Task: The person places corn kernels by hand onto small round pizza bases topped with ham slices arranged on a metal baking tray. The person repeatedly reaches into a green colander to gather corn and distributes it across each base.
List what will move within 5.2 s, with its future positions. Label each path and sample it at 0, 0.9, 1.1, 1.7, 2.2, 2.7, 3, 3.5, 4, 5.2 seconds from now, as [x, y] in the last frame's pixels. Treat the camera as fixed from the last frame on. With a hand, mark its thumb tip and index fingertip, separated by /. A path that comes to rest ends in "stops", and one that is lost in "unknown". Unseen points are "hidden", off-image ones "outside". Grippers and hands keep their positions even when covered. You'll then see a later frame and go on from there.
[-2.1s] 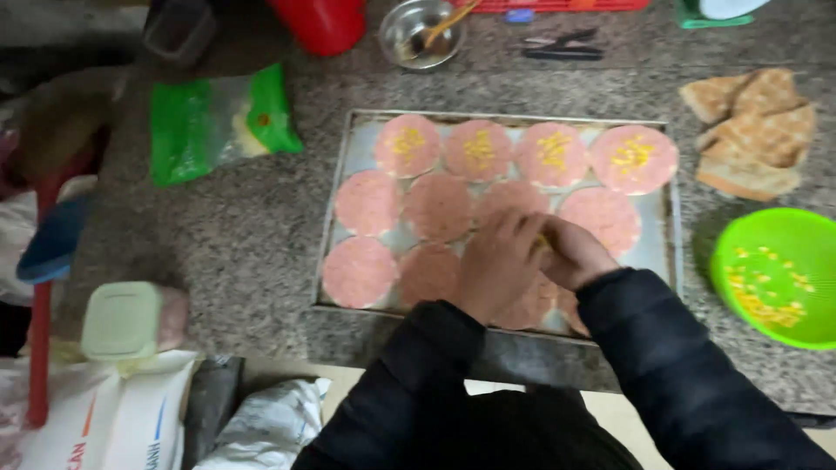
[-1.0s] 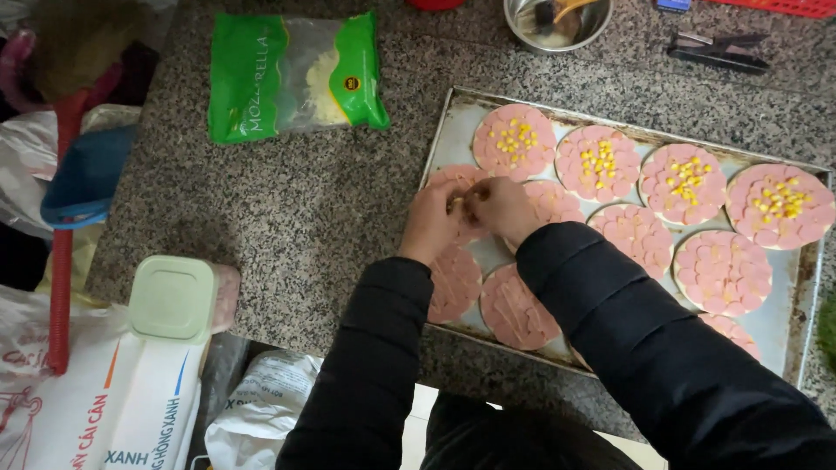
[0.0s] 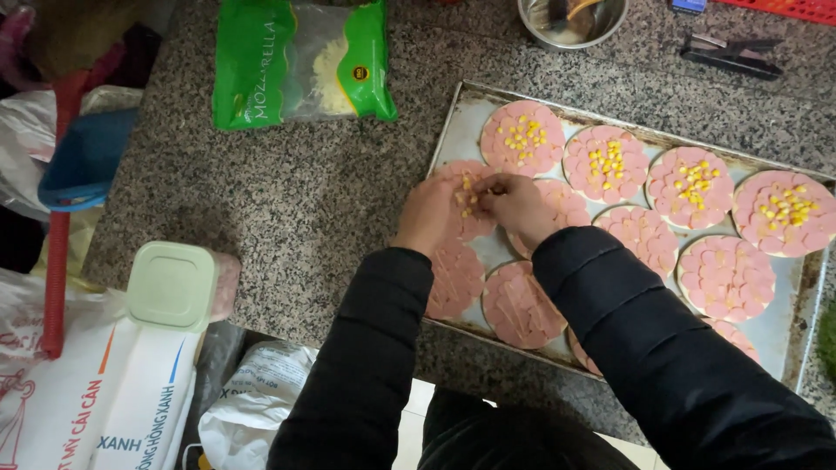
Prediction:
left hand: [463, 170]/[465, 174] [467, 204]/[467, 182] [451, 196]/[452, 183] [451, 203]/[454, 189] [461, 207]/[460, 188] [449, 214]/[453, 197] [510, 251]/[514, 237] [804, 362]/[782, 312] outside/[818, 324] outside
right hand: [470, 202]/[467, 193] [477, 180]/[472, 171] [485, 179]/[480, 169] [479, 182]/[470, 173] [483, 195]/[485, 190] [518, 202]/[505, 197] [571, 236]/[559, 232] outside/[827, 326] [813, 325]/[809, 324] outside

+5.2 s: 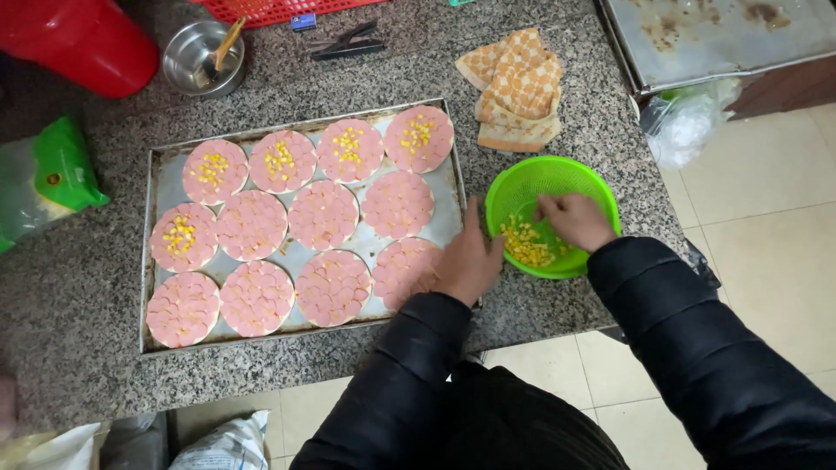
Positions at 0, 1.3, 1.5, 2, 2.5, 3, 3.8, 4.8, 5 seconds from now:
handful of corn kernels: [546, 211] [262, 229] [259, 221] [264, 226] [261, 221] [264, 223] [253, 222] stops
left hand: [502, 236]/[471, 198] [284, 226]/[286, 217] [270, 225]/[272, 212] [263, 225]/[268, 220] [243, 209]/[256, 205] [246, 210]/[259, 213] [233, 214]/[243, 204] [249, 235]/[251, 234] [254, 239]/[255, 235]
right hand: [540, 198]/[538, 220] [264, 222]/[261, 230] [256, 215]/[261, 217] [272, 217]/[280, 212] [289, 209]/[286, 206] [293, 207]/[288, 205] [287, 209]/[286, 208] [307, 207]/[297, 204] [299, 210]/[292, 208]

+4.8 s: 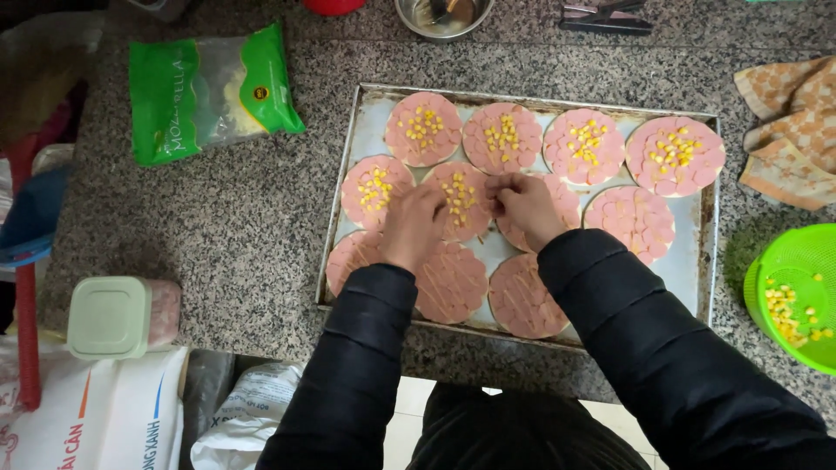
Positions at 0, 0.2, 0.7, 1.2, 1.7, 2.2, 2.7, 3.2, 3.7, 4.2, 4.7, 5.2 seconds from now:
handful of corn kernels: hidden hidden hidden hidden hidden hidden [792, 288] [782, 280] [570, 217] [526, 211] [536, 208] [531, 206]
left hand: [447, 210]/[446, 209] [449, 215]/[447, 210] [516, 210]/[523, 201] [753, 307]/[712, 267] [738, 306]/[718, 258] [743, 303]/[721, 257] [743, 297]/[709, 261] [730, 288]/[714, 268] [560, 227]/[555, 201] [530, 215]/[529, 206] [525, 197]/[526, 194] [538, 191]/[527, 179]
right hand: [502, 193]/[488, 186] [496, 195]/[485, 190] [587, 211]/[576, 209] [764, 270]/[774, 263] [766, 296]/[762, 294] [715, 291]/[718, 309] [777, 253]/[757, 288] [766, 238]/[755, 264] [555, 195]/[552, 204] [531, 207]/[531, 200] [545, 195]/[537, 185] [540, 198]/[532, 190]

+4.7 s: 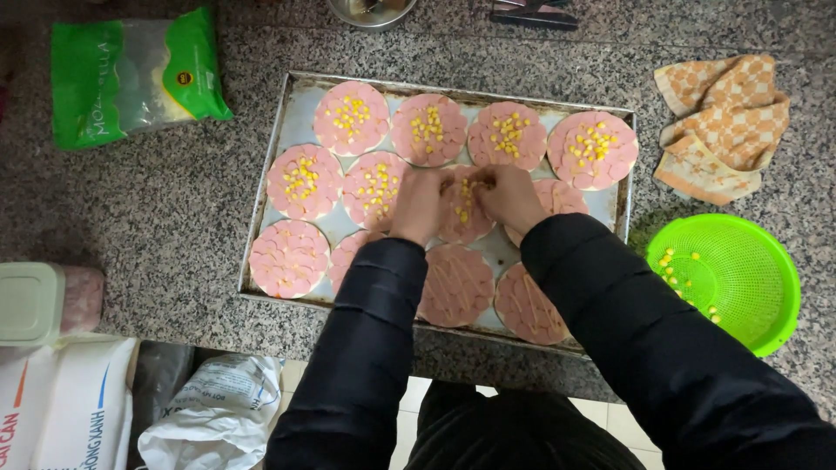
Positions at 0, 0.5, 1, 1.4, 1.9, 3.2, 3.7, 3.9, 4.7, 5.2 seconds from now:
left hand: [454, 189]/[457, 186] [468, 183]/[461, 171] [452, 205]/[454, 195] [447, 194]/[453, 182] [462, 212]/[464, 204] [556, 236]/[570, 221] [658, 301]/[620, 261] [641, 299]/[615, 251] [639, 290]/[624, 243] [650, 276]/[628, 241]
right hand: [478, 187]/[473, 177] [475, 191]/[469, 183] [485, 195]/[482, 186] [481, 186]/[483, 182] [475, 206]/[470, 201] [535, 212]/[527, 217] [673, 249]/[676, 250] [636, 249]/[635, 251] [640, 279]/[642, 292] [700, 253]/[686, 269]

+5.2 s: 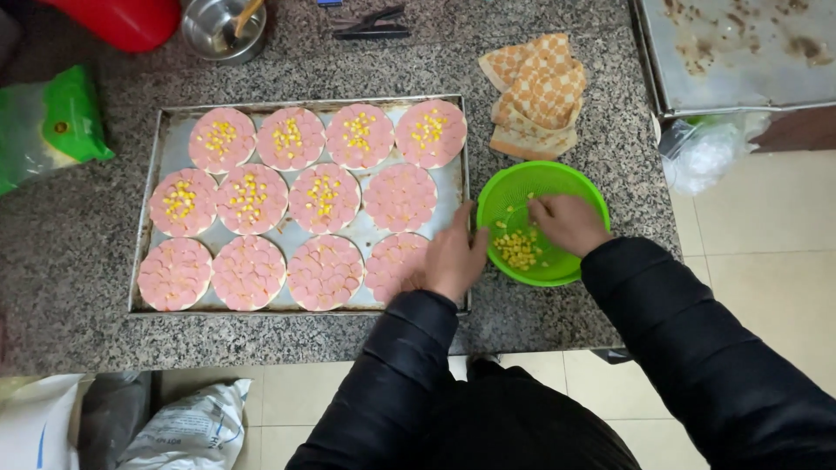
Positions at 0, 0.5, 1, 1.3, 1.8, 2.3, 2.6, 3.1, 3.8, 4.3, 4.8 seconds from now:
handful of corn kernels: [539, 215] [549, 220] [427, 193] [411, 190] stops
left hand: [486, 230]/[471, 204] [486, 224]/[485, 209] [436, 203]/[431, 183] [412, 188]/[413, 182] [399, 189]/[402, 183] [394, 199]/[401, 193] [389, 203]/[397, 194] [387, 192]/[395, 182] [404, 197]/[405, 190] [388, 207]/[392, 206] [412, 194]/[410, 182]
right hand: [530, 203]/[532, 221] [535, 194]/[537, 213] [414, 172]/[411, 186] [408, 183]/[408, 191] [417, 183]/[414, 180] [421, 194]/[419, 192] [422, 199]/[418, 194] [425, 188]/[418, 185] [405, 187]/[410, 182] [411, 201]/[413, 197] [409, 172]/[407, 181]

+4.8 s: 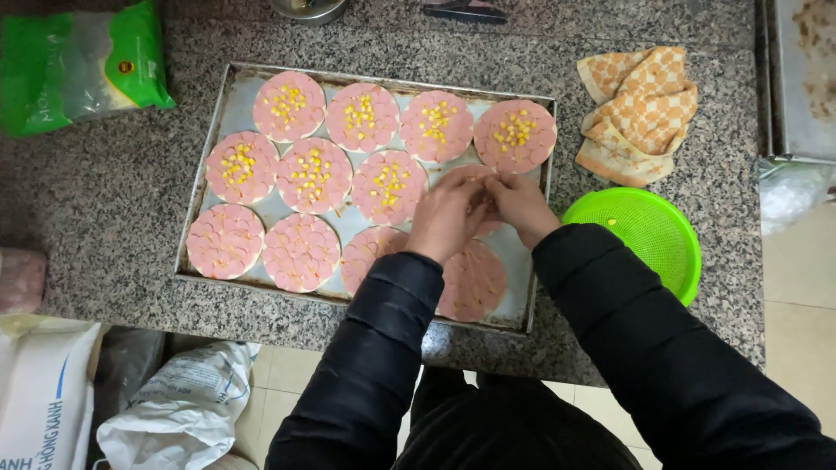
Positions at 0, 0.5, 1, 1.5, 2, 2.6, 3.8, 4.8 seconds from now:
handful of corn kernels: hidden hidden hidden hidden hidden hidden [606, 268] [279, 256]
left hand: [489, 204]/[487, 190] [452, 180]/[455, 176] [468, 197]/[474, 196] [570, 256]/[538, 218] [552, 262]/[546, 220] [556, 268]/[552, 222] [549, 282]/[532, 246] [284, 252]/[286, 235]
right hand: [484, 177]/[476, 185] [509, 181]/[506, 174] [549, 184]/[534, 181] [595, 229]/[601, 226] [592, 248]/[593, 244] [605, 260]/[620, 251] [600, 253]/[598, 263] [264, 237]/[265, 245]

